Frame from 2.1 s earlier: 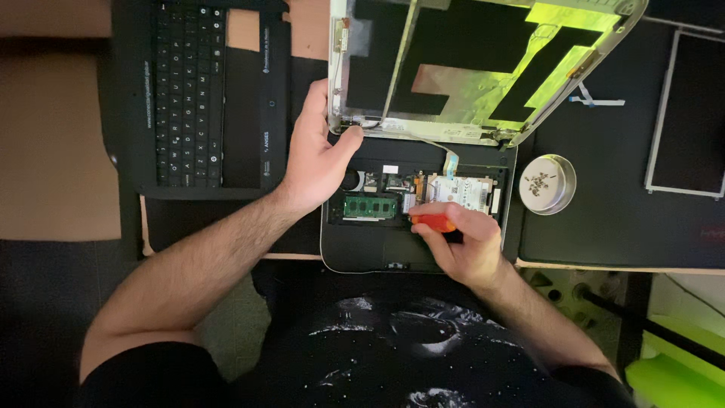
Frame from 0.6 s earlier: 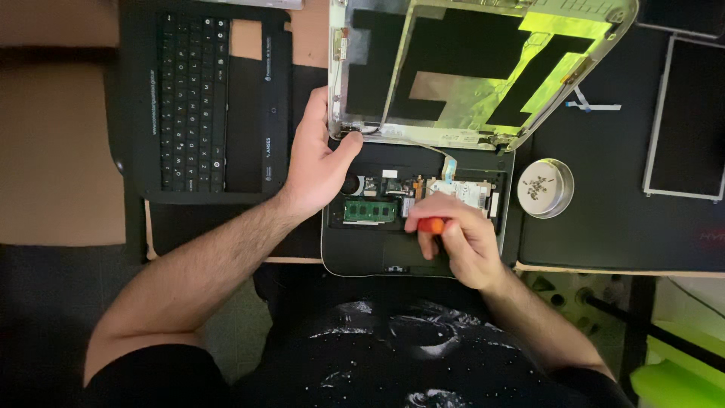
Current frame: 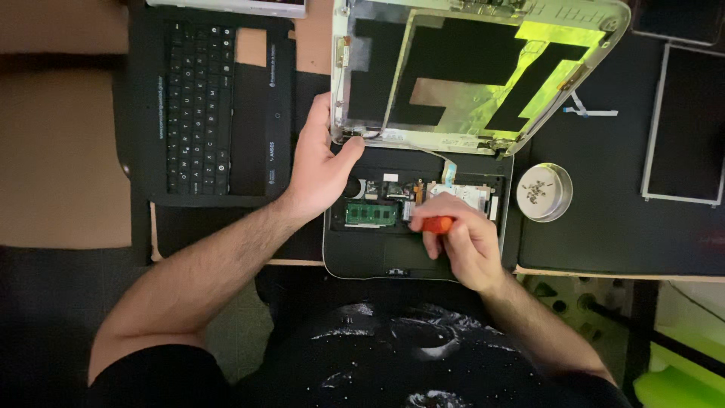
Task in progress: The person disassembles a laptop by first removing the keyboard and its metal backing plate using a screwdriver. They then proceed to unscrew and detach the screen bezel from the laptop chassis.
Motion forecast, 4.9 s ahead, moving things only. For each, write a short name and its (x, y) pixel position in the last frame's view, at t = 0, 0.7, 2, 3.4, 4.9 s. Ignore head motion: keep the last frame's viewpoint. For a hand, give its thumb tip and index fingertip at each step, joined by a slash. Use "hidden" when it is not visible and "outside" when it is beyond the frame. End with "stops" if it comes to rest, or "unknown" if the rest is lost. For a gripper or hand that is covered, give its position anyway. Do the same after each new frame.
orange-handled screwdriver: (434, 224) (436, 238) (430, 238) (621, 215) hidden
right hand: (455, 217)/(418, 217) (449, 236)/(423, 219) (408, 234)/(411, 219) (599, 198)/(600, 197) (338, 236)/(323, 213)

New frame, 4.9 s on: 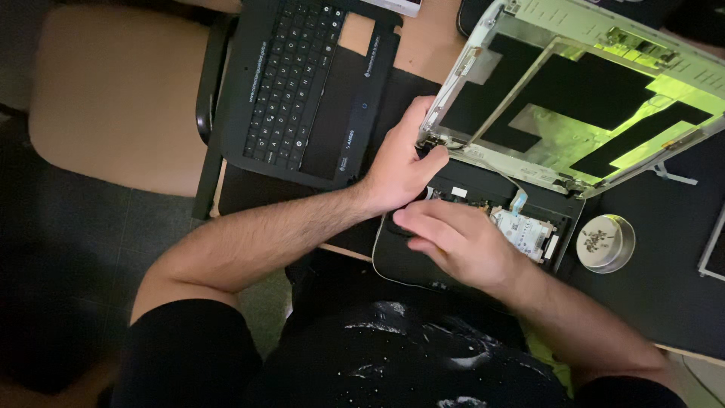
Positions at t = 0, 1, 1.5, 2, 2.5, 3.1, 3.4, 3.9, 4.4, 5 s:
orange-handled screwdriver: hidden (424, 232) (427, 232) (425, 231) (426, 236) (427, 233) (426, 235) (427, 229) (428, 230) (431, 214)
right hand: (401, 238)/(397, 212) (433, 237)/(409, 228) (430, 254)/(409, 220) (433, 232)/(406, 231) (425, 257)/(418, 225) (432, 246)/(412, 219) (437, 239)/(409, 222) (429, 234)/(410, 226) (426, 243)/(406, 212) (414, 224)/(418, 204)

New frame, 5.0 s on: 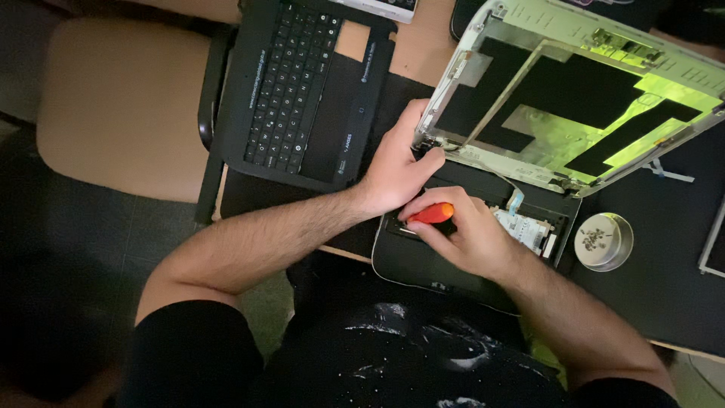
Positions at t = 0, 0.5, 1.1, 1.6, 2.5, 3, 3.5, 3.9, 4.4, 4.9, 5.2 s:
orange-handled screwdriver: (427, 214) (515, 233) (689, 263) (691, 268) (523, 204) (526, 209) (526, 197) (525, 206) (527, 203) stops
left hand: (435, 149)/(444, 109) (433, 152)/(424, 85) (459, 167)/(464, 183) (457, 178)/(462, 193) (460, 192)/(466, 206) (461, 194)/(464, 208) (471, 196)/(468, 193) (473, 199)/(461, 195) (477, 196)/(467, 197) stops
right hand: (411, 225)/(414, 204) (475, 234)/(480, 222) (638, 249)/(663, 250) (646, 253)/(666, 255) (501, 198)/(528, 183) (521, 218)/(517, 187) (526, 206)/(539, 187) (537, 211)/(522, 181) (535, 204)/(513, 192) (539, 201)/(521, 182) (541, 204)/(521, 185)

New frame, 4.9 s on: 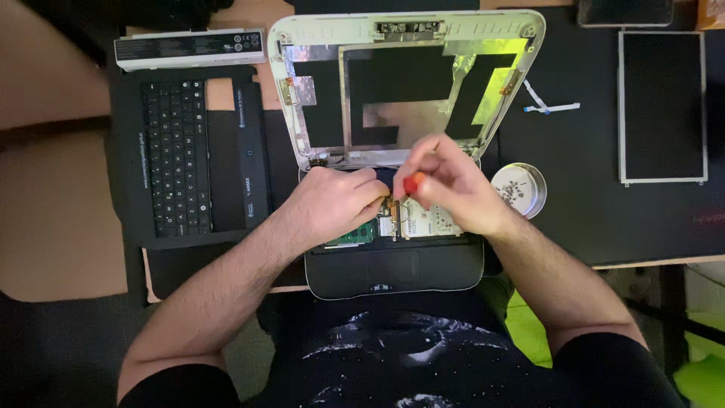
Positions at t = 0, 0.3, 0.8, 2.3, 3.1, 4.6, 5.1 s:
orange-handled screwdriver: (412, 184) (411, 187) (410, 178) (405, 183) (406, 185) (398, 189) (408, 179)
left hand: (381, 195)/(377, 196) (381, 195)/(375, 197) (380, 195)/(377, 196) (381, 198)/(377, 197) (378, 196)/(376, 195) (397, 199)/(385, 192) (367, 176)/(370, 182)
right hand: (416, 181)/(400, 170) (417, 184)/(398, 172) (418, 169)/(396, 174) (400, 186)/(387, 173) (411, 186)/(381, 164) (409, 188)/(388, 180) (397, 189)/(393, 161)

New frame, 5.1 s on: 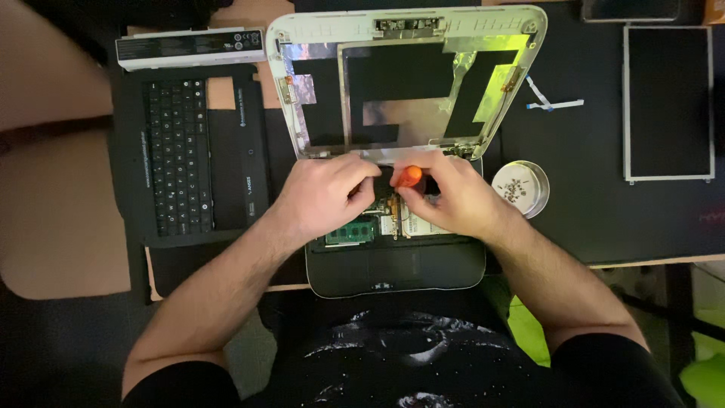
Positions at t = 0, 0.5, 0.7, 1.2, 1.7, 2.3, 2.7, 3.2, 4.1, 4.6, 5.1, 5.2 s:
orange-handled screwdriver: (409, 177) (411, 176) (411, 176) (412, 176) (412, 176) (414, 175) (469, 170) (600, 193) (499, 189) stops
left hand: (368, 175)/(371, 180) (366, 175)/(371, 181) (368, 174)/(373, 180) (365, 176)/(369, 182) (366, 175)/(371, 182) (369, 175)/(372, 182) (370, 180)/(373, 186) (379, 177)/(376, 192) stops
right hand: (398, 187)/(394, 159) (404, 185)/(399, 163) (402, 185)/(398, 163) (403, 183)/(401, 162) (401, 184)/(400, 162) (405, 183)/(404, 163) (448, 188)/(460, 143) (590, 192)/(593, 186) (481, 189)/(526, 174) (481, 189)/(509, 175) (475, 191)/(516, 183) (477, 191)/(517, 184)

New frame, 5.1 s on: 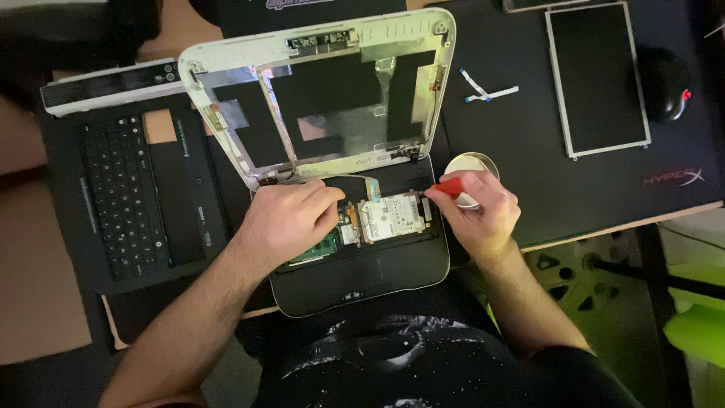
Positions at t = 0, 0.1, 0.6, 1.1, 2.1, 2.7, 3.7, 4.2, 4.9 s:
orange-handled screwdriver: (446, 188) (447, 187) (443, 183) (448, 184) (448, 182) (448, 180) (525, 177) (494, 192) (454, 218)
right hand: (427, 189)/(461, 177) (429, 189)/(463, 178) (426, 184)/(453, 171) (465, 182)/(447, 165) (471, 167)/(444, 173) (469, 170)/(440, 165) (488, 179)/(498, 175) (459, 204)/(480, 175) (434, 220)/(455, 200)

